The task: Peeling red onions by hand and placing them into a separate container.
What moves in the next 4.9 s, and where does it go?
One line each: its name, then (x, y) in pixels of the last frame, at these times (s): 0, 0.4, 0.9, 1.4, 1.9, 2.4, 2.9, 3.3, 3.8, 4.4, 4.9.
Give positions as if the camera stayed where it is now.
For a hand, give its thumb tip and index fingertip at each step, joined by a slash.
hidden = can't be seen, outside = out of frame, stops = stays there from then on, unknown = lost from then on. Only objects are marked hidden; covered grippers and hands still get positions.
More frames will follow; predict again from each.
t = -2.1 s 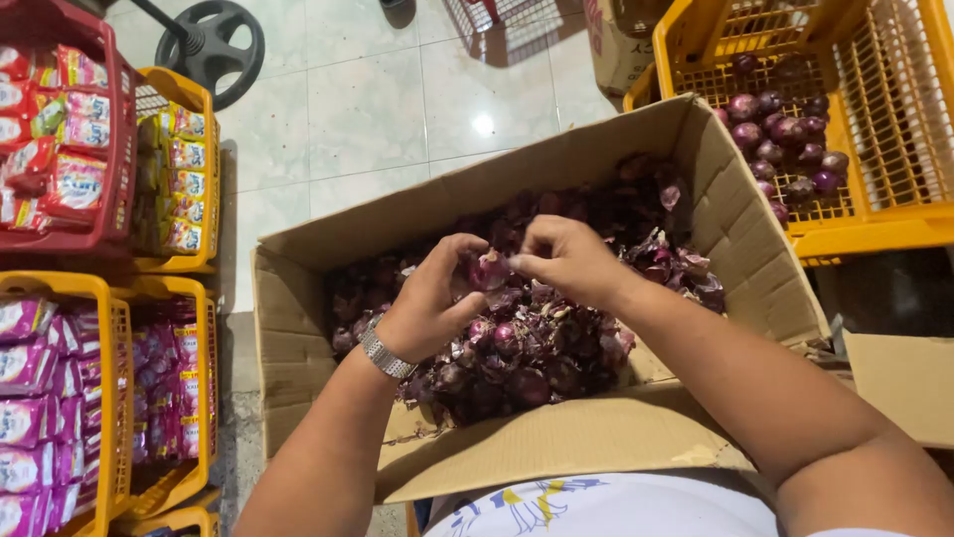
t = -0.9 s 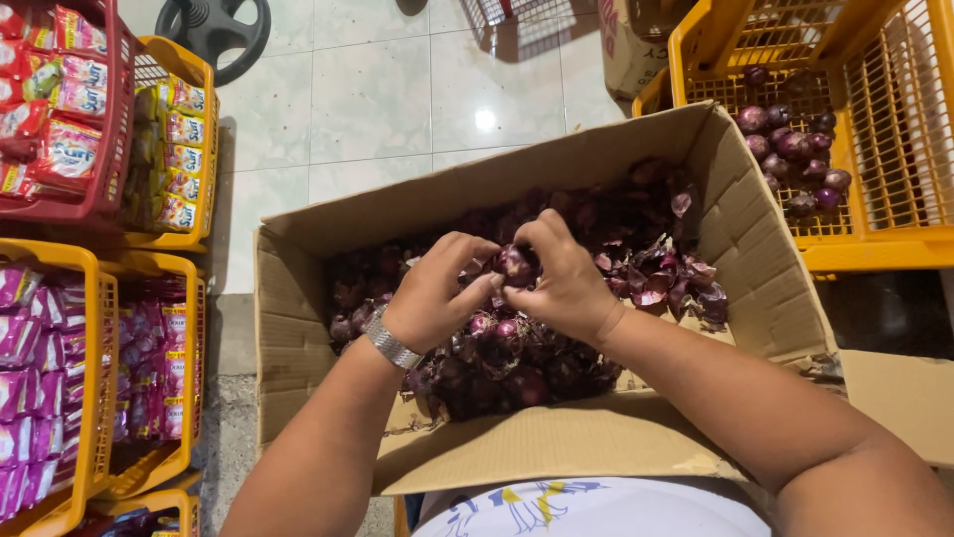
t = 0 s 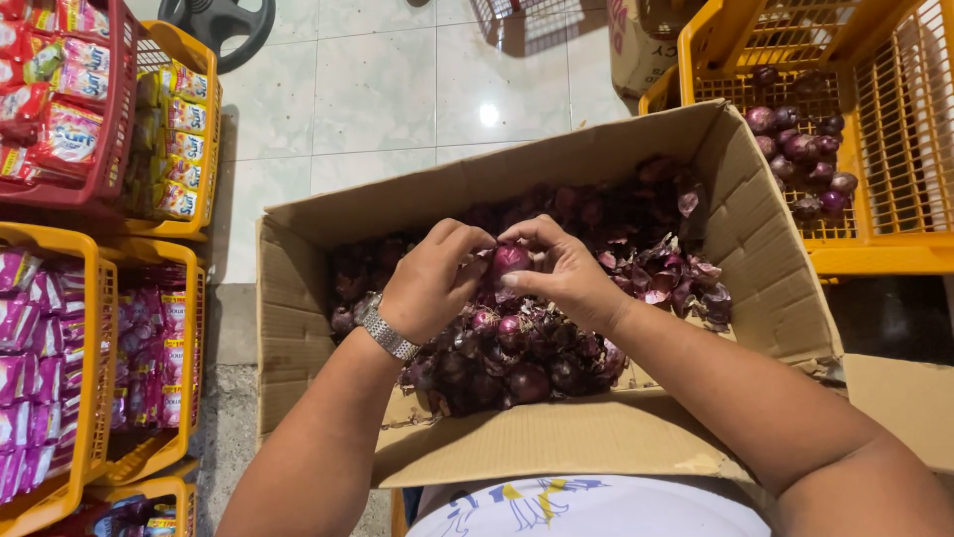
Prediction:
red onion: (510, 263) (497, 273) (507, 285) (502, 272) (508, 266) (500, 274) (502, 276) (510, 266) (513, 263) (515, 263) (513, 278)
left hand: (478, 270)/(487, 247) (500, 305)/(502, 241) (504, 318)/(510, 244) (497, 303)/(499, 234) (491, 288)/(494, 238) (486, 273)/(490, 259) (477, 257)/(487, 248) (490, 276)/(492, 251) (487, 277)/(488, 257) (474, 268)/(483, 257) (486, 274)/(489, 263)
right hand: (501, 284)/(505, 239) (504, 288)/(497, 248) (521, 273)/(517, 262) (534, 283)/(542, 280) (519, 238)/(501, 240) (504, 256)/(486, 256) (520, 262)/(501, 256) (514, 274)/(505, 245) (518, 279)/(517, 237) (534, 224)/(500, 261) (522, 228)/(494, 276)

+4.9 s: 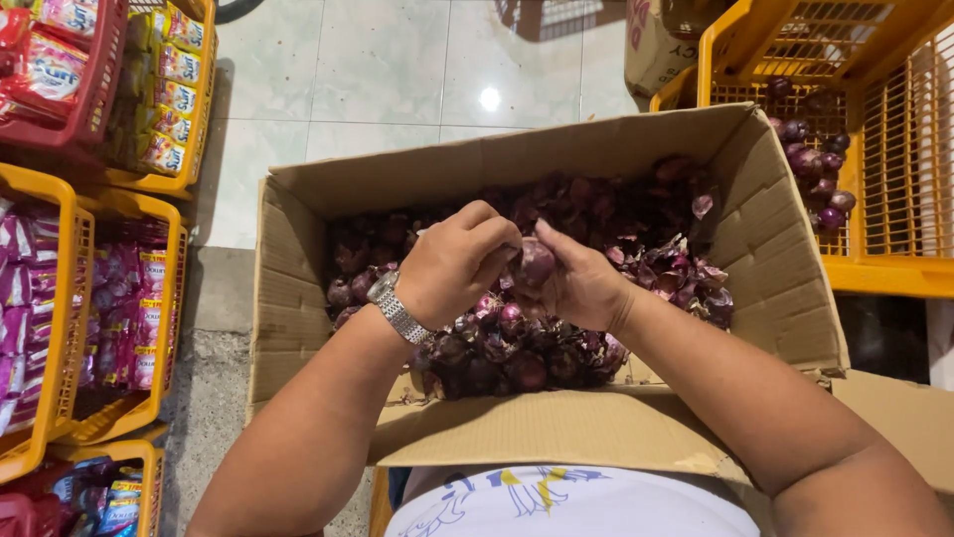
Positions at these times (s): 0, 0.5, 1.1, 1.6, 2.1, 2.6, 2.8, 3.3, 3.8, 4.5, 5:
red onion: (532, 263) (520, 253) (522, 250) (519, 262) (526, 263) (522, 260) (507, 258) (741, 148) hidden hidden hidden
left hand: (506, 255)/(511, 244) (489, 241)/(500, 225) (495, 251)/(497, 241) (492, 241)/(489, 234) (511, 259)/(518, 240) (499, 238)/(510, 232) (484, 230)/(498, 230) (492, 265)/(500, 248) (491, 270)/(498, 258) (491, 275)/(500, 258) (484, 273)/(490, 257)
right hand: (546, 213)/(512, 259) (539, 241)/(520, 224) (531, 257)/(530, 220) (531, 254)/(513, 235) (544, 229)/(515, 238) (496, 297)/(496, 239) (494, 292)/(488, 251) (790, 115)/(742, 127) (643, 145)/(650, 118) (521, 334)/(520, 296) (643, 226)/(653, 218)

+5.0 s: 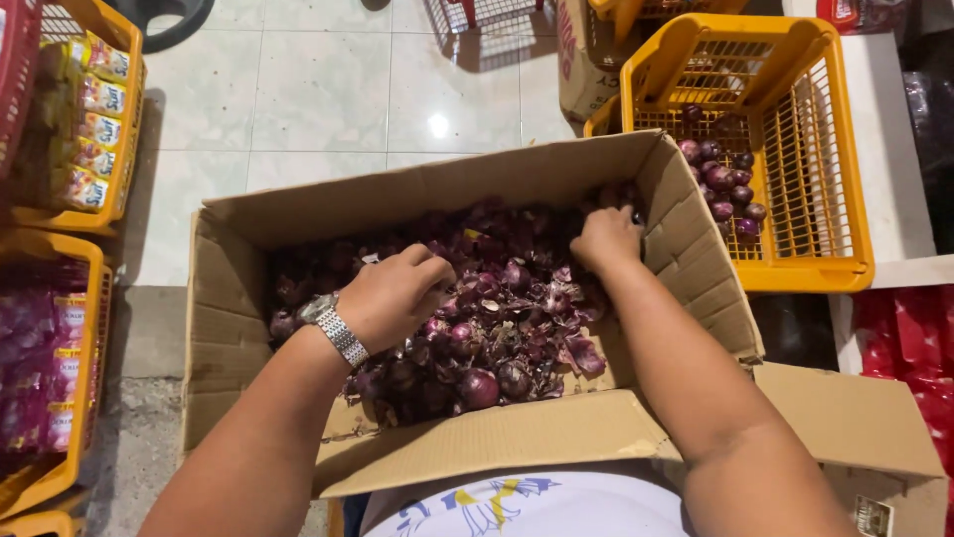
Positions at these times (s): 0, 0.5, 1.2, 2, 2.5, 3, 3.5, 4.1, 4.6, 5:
small red onion: hidden hidden hidden (460, 270) (469, 286) (473, 288) (469, 276) (464, 273) (458, 268) (472, 294)
left hand: (437, 297)/(443, 281) (427, 300)/(431, 284) (438, 292)/(444, 267) (455, 295)/(459, 260) (466, 300)/(478, 280) (468, 307)/(478, 285) (465, 295)/(472, 267) (456, 283)/(471, 250) (442, 274)/(464, 240) (462, 286)/(476, 263)
right hand: (587, 243)/(596, 235) (614, 228)/(640, 213) (513, 270)/(493, 249) (520, 307)/(513, 293) (480, 311)/(468, 279) (483, 306)/(480, 297) (481, 299)/(482, 294) (493, 280)/(492, 284) (516, 324)/(496, 319) (467, 319)/(451, 267)

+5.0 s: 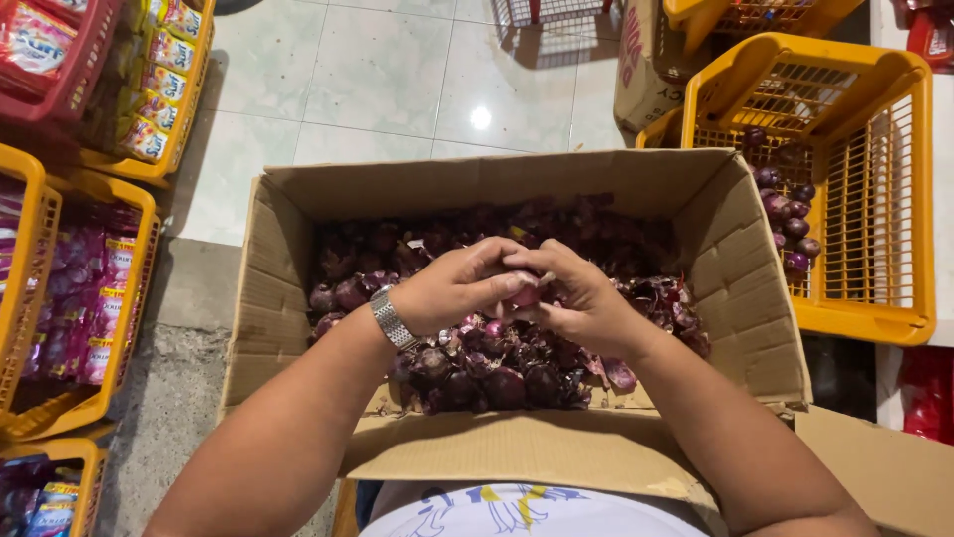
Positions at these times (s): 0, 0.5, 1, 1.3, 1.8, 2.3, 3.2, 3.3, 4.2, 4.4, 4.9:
small red onion: (523, 289) (536, 271) (548, 253) (541, 255) (532, 282) (525, 272) (541, 273) (538, 279) (513, 285) (529, 289) (520, 279)
left hand: (513, 280)/(529, 260) (512, 271)/(522, 235) (511, 269)/(519, 231) (516, 284)/(527, 242) (520, 279)/(525, 267) (516, 258)/(508, 255) (515, 283)/(526, 256) (505, 301)/(525, 265) (497, 266)/(495, 251) (477, 257)/(479, 248) (486, 273)/(485, 260)
right hand: (516, 314)/(509, 259) (525, 303)/(524, 243) (573, 261)/(527, 232) (553, 265)/(522, 241) (539, 285)/(515, 254) (527, 286)/(513, 248) (553, 255)/(527, 244) (537, 273)/(515, 252) (521, 304)/(497, 248) (529, 308)/(506, 261) (529, 263)/(517, 259)

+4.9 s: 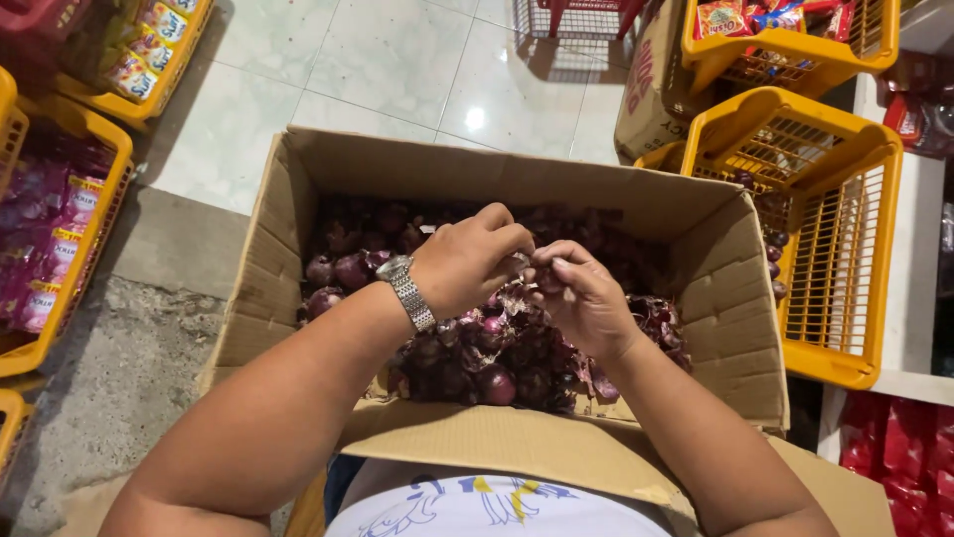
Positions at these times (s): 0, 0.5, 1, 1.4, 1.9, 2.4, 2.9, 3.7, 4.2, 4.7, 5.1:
small red onion: (549, 276) (531, 263) (533, 269) (551, 277) (543, 267) (549, 283) (532, 283) (574, 262) (853, 238) hidden hidden
left hand: (519, 266)/(519, 253) (495, 287)/(535, 245) (498, 290)/(542, 247) (523, 306)/(561, 264) (533, 288)/(556, 259) (536, 281)/(543, 268) (527, 264)/(526, 267) (482, 200)/(498, 221) (503, 306)/(523, 286) (498, 312)/(513, 294) (487, 301)/(489, 287)
right hand: (558, 262)/(545, 258) (547, 278)/(531, 243) (552, 268)/(543, 260) (561, 260)/(556, 261) (553, 298)/(564, 238) (533, 301)/(555, 263) (518, 297)/(540, 281) (558, 276)/(570, 243) (826, 231)/(895, 257) (581, 255)/(582, 238) (531, 319)/(526, 287)

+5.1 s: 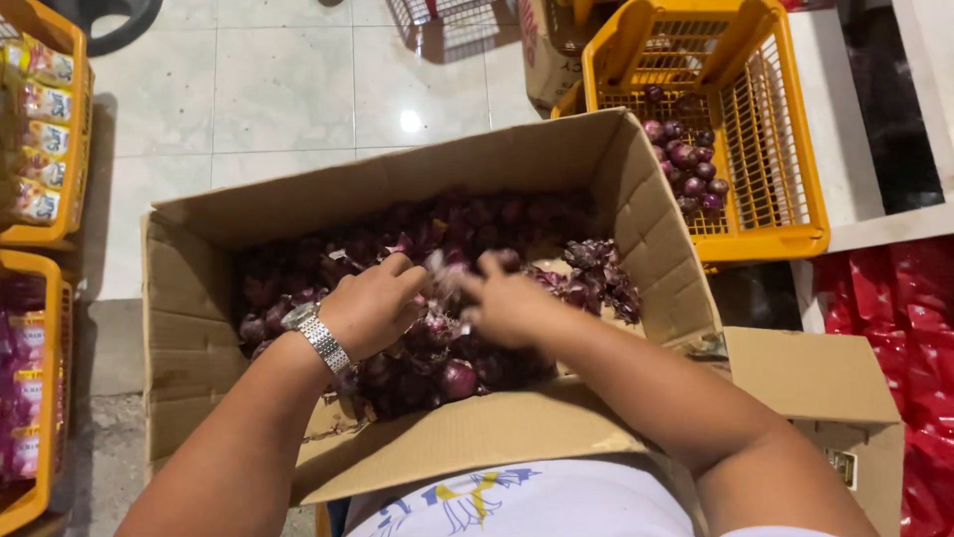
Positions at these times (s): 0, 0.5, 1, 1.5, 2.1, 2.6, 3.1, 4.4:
red onion with pale dry skin: hidden hidden hidden hidden hidden (482, 237) (444, 259) (446, 275)
left hand: (414, 309)/(412, 295) (406, 308)/(405, 294) (403, 308)/(403, 289) (399, 308)/(403, 288) (400, 306)/(405, 286) (405, 285)/(406, 272) (416, 288)/(411, 266) (424, 277)/(419, 266)
right hand: (466, 310)/(455, 279) (544, 215)/(548, 207) (537, 226)/(543, 229) (556, 207)/(555, 185) (521, 270)/(498, 244) (489, 248)/(466, 218) (463, 239)/(440, 232) (434, 305)/(436, 254)

